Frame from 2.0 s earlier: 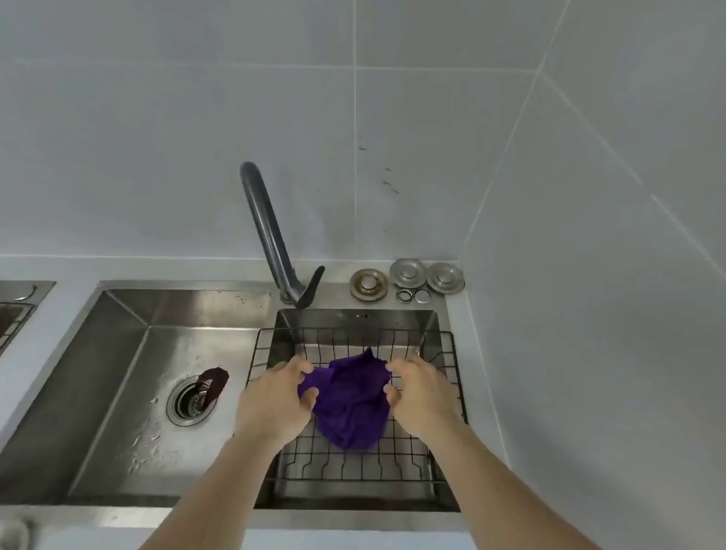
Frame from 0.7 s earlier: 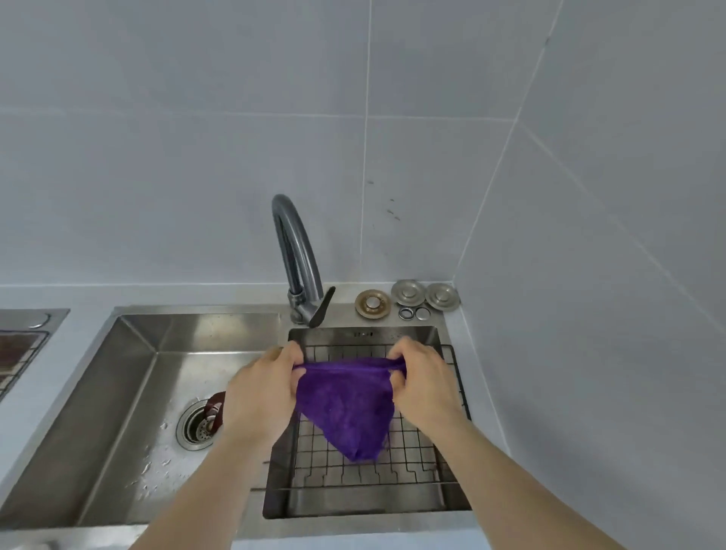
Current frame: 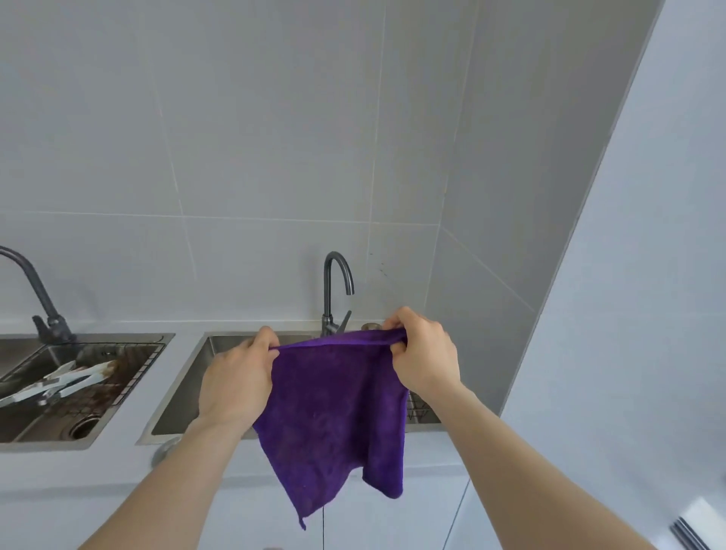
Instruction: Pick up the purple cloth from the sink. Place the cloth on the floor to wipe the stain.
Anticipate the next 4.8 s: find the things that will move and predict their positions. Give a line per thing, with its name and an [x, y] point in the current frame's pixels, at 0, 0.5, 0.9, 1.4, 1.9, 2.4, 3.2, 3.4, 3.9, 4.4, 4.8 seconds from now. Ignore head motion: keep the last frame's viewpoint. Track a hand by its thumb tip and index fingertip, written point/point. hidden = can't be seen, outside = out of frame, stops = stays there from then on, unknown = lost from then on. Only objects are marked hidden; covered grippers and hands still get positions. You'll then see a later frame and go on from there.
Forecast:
purple cloth: [335, 414] [420, 475] outside outside outside outside outside outside outside outside outside
left hand: [273, 348]/[269, 353] [343, 418]/[346, 421] outside outside outside outside outside outside outside outside outside
right hand: [404, 344]/[387, 328] [509, 434]/[485, 422] outside outside outside outside outside outside outside outside outside

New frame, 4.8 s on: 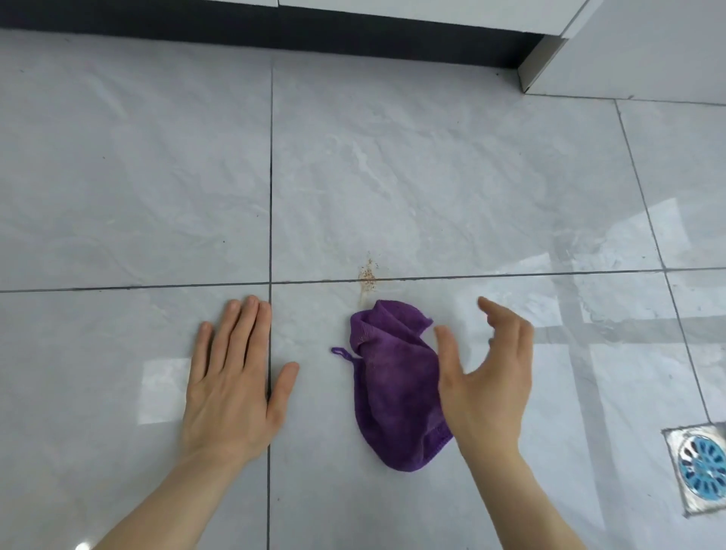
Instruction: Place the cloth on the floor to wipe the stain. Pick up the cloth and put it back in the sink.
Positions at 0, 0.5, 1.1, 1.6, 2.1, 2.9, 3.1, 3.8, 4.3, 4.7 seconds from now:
purple cloth: [399, 386] [424, 328] [369, 278] [406, 419] [397, 407] [468, 305] [442, 366] [392, 389] [414, 347] hidden
left hand: [288, 362]/[259, 308] [286, 364]/[259, 310] [286, 364]/[258, 310] [288, 364]/[259, 309] [287, 362]/[257, 307] [288, 365]/[259, 311] [297, 353]/[265, 306] [366, 385]/[375, 359] [358, 330]/[386, 310] unknown
right hand: [438, 329]/[477, 301] [398, 304]/[421, 270] [336, 267]/[356, 229] [367, 413]/[379, 364] [346, 446]/[356, 375] [471, 247]/[478, 268] [429, 313]/[430, 344] [407, 406]/[408, 362] [446, 338]/[437, 316] unknown

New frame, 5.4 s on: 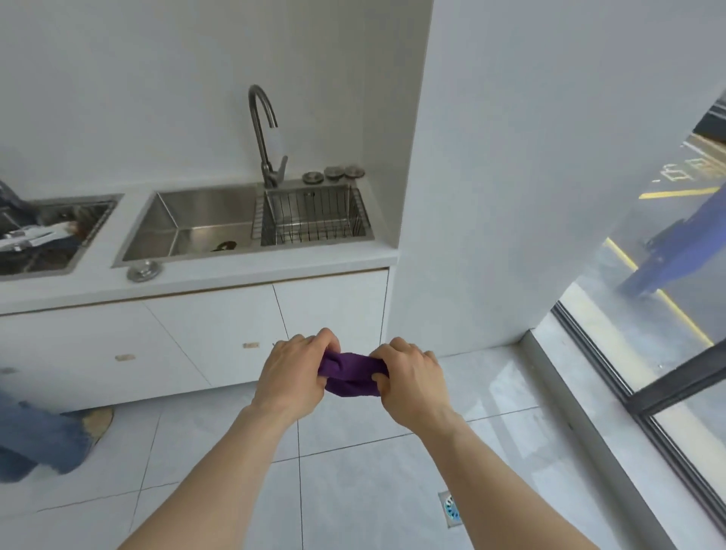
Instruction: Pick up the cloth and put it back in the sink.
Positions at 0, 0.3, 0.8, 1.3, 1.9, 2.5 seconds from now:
purple cloth: [352, 374] [364, 344] [320, 258] [274, 189] [295, 178] [308, 206]
left hand: [313, 366]/[335, 351] [320, 333]/[344, 315] [288, 252]/[300, 234] [248, 188]/[259, 171] [281, 182]/[284, 163] [296, 213]/[300, 199]
right hand: [379, 371]/[372, 359] [394, 337]/[383, 323] [346, 248]/[336, 235] [294, 185]/[287, 178] [307, 175]/[301, 169] [319, 208]/[314, 199]

